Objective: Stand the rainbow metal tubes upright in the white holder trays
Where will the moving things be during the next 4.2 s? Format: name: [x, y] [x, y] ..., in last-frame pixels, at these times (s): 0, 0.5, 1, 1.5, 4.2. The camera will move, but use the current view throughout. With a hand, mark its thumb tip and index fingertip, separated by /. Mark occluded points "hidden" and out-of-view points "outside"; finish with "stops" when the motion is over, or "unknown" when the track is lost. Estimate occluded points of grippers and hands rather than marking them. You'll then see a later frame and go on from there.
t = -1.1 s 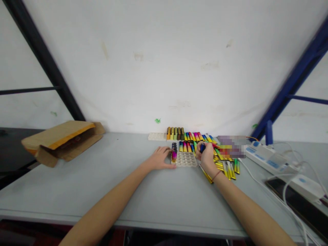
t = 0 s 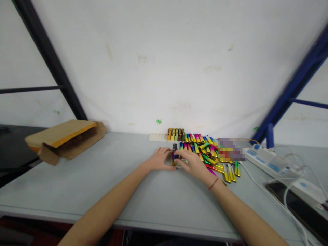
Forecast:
silver and gold metal tube: [207, 176] [207, 176] [206, 177] [199, 154] [195, 150]
right hand: [176, 160]/[173, 157] [198, 157]/[201, 161] [199, 171]/[204, 173] [192, 147]/[193, 149] [196, 141]/[196, 146]

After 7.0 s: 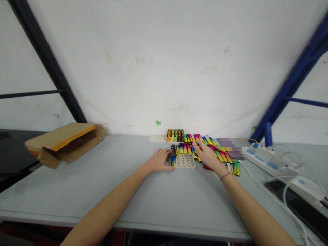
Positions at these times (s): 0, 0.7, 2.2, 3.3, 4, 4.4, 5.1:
magenta and gold metal tube: [197, 148] [237, 145] [211, 147] [189, 149] [178, 154] stops
green and gold metal tube: [236, 167] [236, 167] [236, 167] [236, 167] [236, 167] [236, 167] [247, 174]
right hand: [193, 144]/[195, 150] [234, 147]/[233, 147] [214, 136]/[212, 145] [187, 147]/[185, 149] [181, 153]/[176, 148] [234, 157]/[235, 161] [234, 162]/[239, 162]

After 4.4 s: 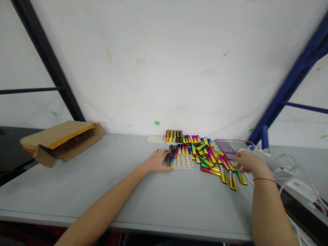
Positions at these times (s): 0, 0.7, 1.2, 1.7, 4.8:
green and gold metal tube: [241, 177] [242, 174] [194, 155] [192, 157] [189, 157]
right hand: [231, 159]/[232, 163] [230, 163]/[236, 164] [189, 147]/[188, 149] [187, 152]/[186, 150] [189, 147]/[188, 152]

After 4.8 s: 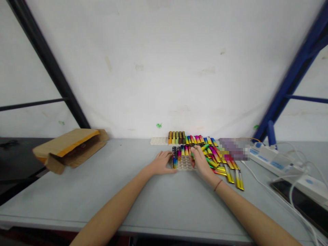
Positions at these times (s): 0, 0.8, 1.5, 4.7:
green and gold metal tube: [193, 158] [181, 157] stops
green and gold metal tube: [212, 163] [212, 163] [210, 160] [197, 154]
right hand: [193, 148]/[192, 153] [183, 157]/[180, 153] [208, 159]/[211, 161] [195, 147]/[196, 152]

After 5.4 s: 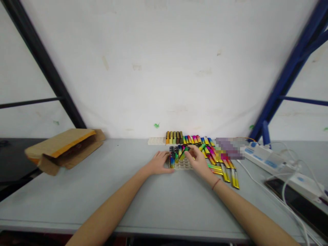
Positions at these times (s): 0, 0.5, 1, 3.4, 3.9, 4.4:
green and gold metal tube: [183, 154] [177, 159] [177, 160] [177, 160] [177, 160] hidden
green and gold metal tube: [214, 167] [214, 167] [210, 166] [198, 154] [187, 155] [177, 162]
right hand: [185, 153]/[185, 149] [180, 160]/[175, 155] [211, 166]/[209, 166] [197, 145]/[196, 157] [186, 150]/[185, 151] [178, 161]/[177, 158]

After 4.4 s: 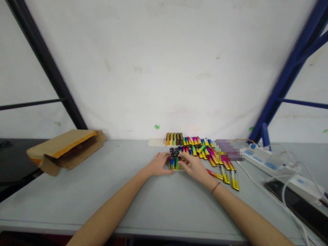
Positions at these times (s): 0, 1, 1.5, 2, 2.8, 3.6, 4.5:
red and gold metal tube: [215, 175] [197, 155] [198, 156] [198, 156] [194, 156] [181, 154] [181, 153]
right hand: [178, 162]/[177, 159] [192, 152]/[193, 154] [197, 147]/[197, 157] [198, 149]/[198, 158] [192, 147]/[190, 152] [185, 154]/[180, 148] [221, 172]/[226, 174]

